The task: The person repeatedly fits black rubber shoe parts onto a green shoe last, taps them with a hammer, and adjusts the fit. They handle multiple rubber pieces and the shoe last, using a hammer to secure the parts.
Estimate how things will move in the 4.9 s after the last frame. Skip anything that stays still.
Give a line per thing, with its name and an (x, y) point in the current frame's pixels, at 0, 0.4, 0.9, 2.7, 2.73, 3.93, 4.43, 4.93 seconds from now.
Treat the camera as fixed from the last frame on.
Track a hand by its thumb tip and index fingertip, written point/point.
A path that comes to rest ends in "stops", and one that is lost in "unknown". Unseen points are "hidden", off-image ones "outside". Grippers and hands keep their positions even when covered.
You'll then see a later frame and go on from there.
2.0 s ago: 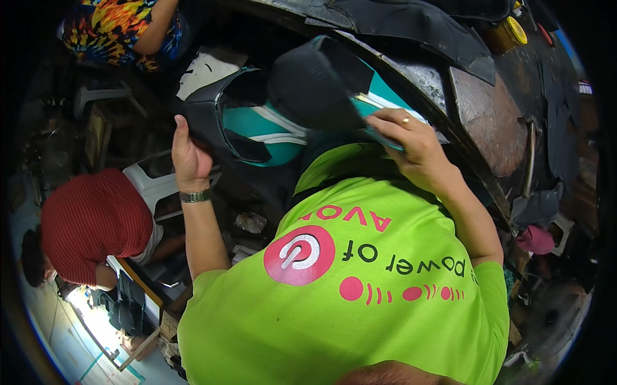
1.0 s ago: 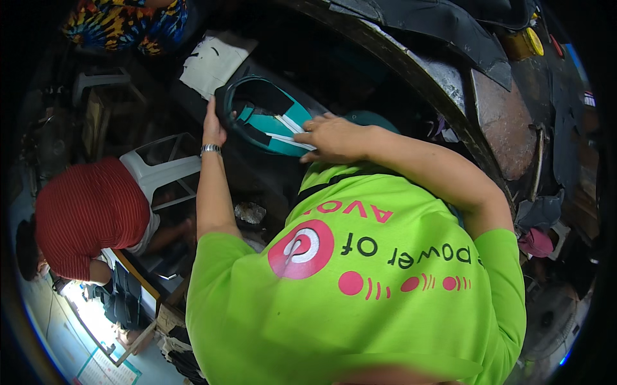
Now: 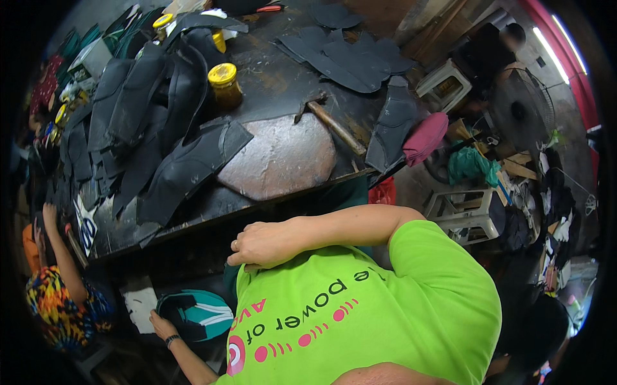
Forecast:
black shoe upper with teal lining: (196, 314) (179, 306) stops
stack of flat black toe pieces: (335, 15) (335, 15) (324, 16) (157, 162) (158, 163) (146, 174) (213, 140) (258, 128)
black V-notched toe piece: hidden hidden hidden (159, 219) (159, 220) (148, 230) (190, 188) (246, 165)
folded black heel piece: (200, 48) (200, 48) (200, 48) (200, 48) (200, 48) (236, 31) (264, 73) (264, 73)
wooden-handled hammer: (333, 125) (333, 125) (333, 125) (333, 125) (333, 125) (333, 125) (333, 125) (335, 112)
left hand: (158, 318)/(153, 310) (178, 252)/(175, 242) (278, 183)/(277, 172) (150, 257)/(158, 229) (151, 257)/(159, 230) (139, 262)/(144, 235) (182, 207)/(186, 188) (240, 165)/(237, 152)
right hand: (250, 274)/(237, 263) (323, 59)/(319, 51) (336, 26)/(335, 21) (220, 21)/(238, 14) (219, 21)/(234, 15) (272, 1)/outside (283, 62)/(296, 46) (340, 122)/(333, 99)

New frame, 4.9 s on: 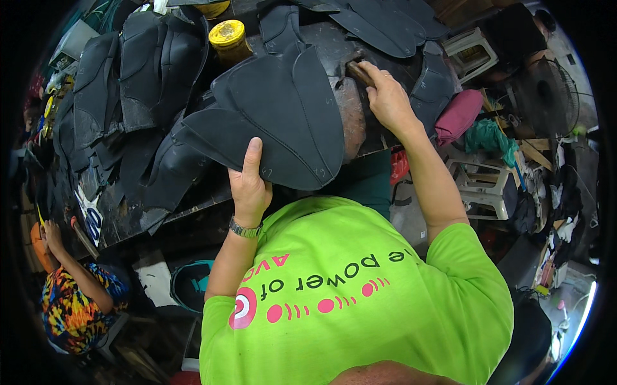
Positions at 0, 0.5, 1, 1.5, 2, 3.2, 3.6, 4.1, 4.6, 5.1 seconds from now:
stack of flat black toe pieces: (275, 101) (275, 109) (300, 99) (292, 109) (289, 110) (284, 111) (283, 110) (278, 105) stops
black V-notched toe piece: (260, 140) (310, 128) (339, 122) (333, 130) (333, 134) (328, 135) (327, 135) (327, 144) (323, 146) (322, 149)
black stitched heel piece marked 44: (174, 168) (174, 168) (174, 168) (174, 168) (204, 145) (200, 149) (200, 149) (200, 149) (210, 140) (201, 132)
wooden-handled hammer: (364, 77) (359, 62) stops
left hand: (253, 141)/(249, 124) (277, 118)/(283, 109) (277, 102)/(280, 92) (197, 169)/(166, 130) (200, 186)/(165, 137) (163, 96)/(155, 97) (164, 99)/(151, 102) (166, 119)/(155, 113) (210, 164)/(193, 121) (196, 162)/(185, 117)
right hand: (368, 88)/(362, 62) (322, 107)/(324, 65) (369, 81)/(365, 61) (347, 92)/(343, 80) (342, 95)/(338, 81) (336, 96)/(333, 82) (338, 97)/(336, 82) (344, 111)/(340, 98) (338, 115)/(333, 103) (331, 118)/(326, 106)

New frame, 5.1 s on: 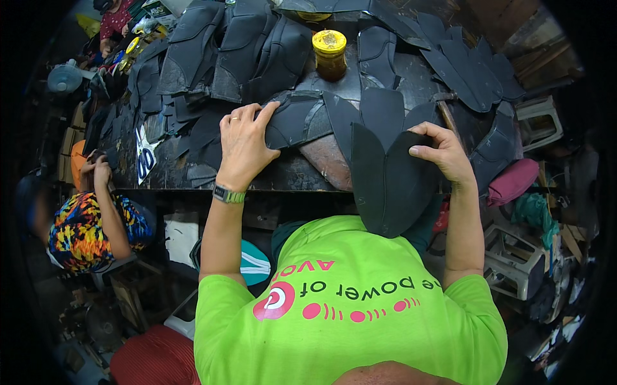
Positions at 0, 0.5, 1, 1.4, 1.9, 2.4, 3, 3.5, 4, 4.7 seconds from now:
stack of flat black toe pieces: (366, 120) (366, 120) (366, 120) (366, 120) (373, 146) (424, 106) stops
black V-notched toe piece: (392, 178) (395, 180) (393, 194) (419, 195) (409, 148) (479, 125) (417, 218) (407, 197) (398, 196) (398, 193)
long black heel piece with white tab: (337, 5) (337, 5) (337, 5) (393, 37) (260, 89) (326, 109) (312, 116) stops
black stitched heel piece marked 44: (287, 123) (252, 135) stops
left hand: (271, 149)/(276, 104) (280, 150)/(261, 94) (392, 14)/(369, 19) outside (264, 114)/(237, 83) (342, 142)/(320, 114) (353, 169)/(350, 143) (377, 219)/(370, 185) (369, 200)/(357, 183) (365, 189)/(357, 183)
right hand: (409, 153)/(408, 141) (437, 164)/(438, 148) (419, 169)/(415, 154) (428, 155)/(425, 144) (402, 112)/(401, 95) (486, 82)/(483, 72) (413, 179)/(407, 164) (399, 165)/(395, 143) (395, 171)/(392, 150) (393, 174)/(391, 157)

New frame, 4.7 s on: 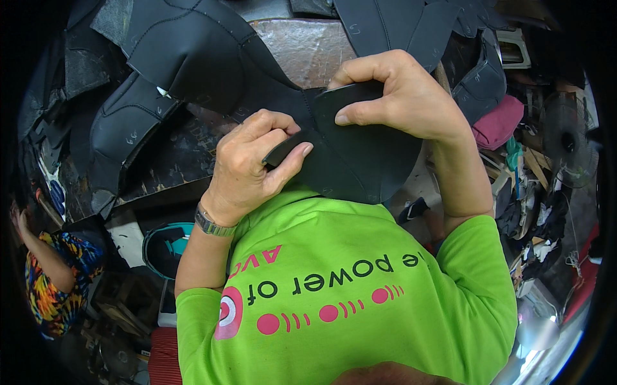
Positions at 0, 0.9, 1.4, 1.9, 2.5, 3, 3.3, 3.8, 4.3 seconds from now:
black V-notched toe piece: (355, 149) (356, 149) (353, 151) (355, 153) (354, 153) (358, 156) (363, 161) (357, 159) (362, 159)
long black heel piece with white tab: (207, 58) (211, 61) (212, 61) (216, 55) (214, 50) (216, 45) stops
left hand: (304, 148)/(290, 141) (304, 139)/(293, 138) stops
right hand: (344, 122)/(337, 96) (342, 111)/(331, 83) (341, 113)/(338, 91) (336, 113)/(339, 93) (333, 109)/(339, 92) (322, 98)/(324, 83) (319, 97)/(321, 83) (340, 106)/(337, 90) (318, 94)/(326, 81)

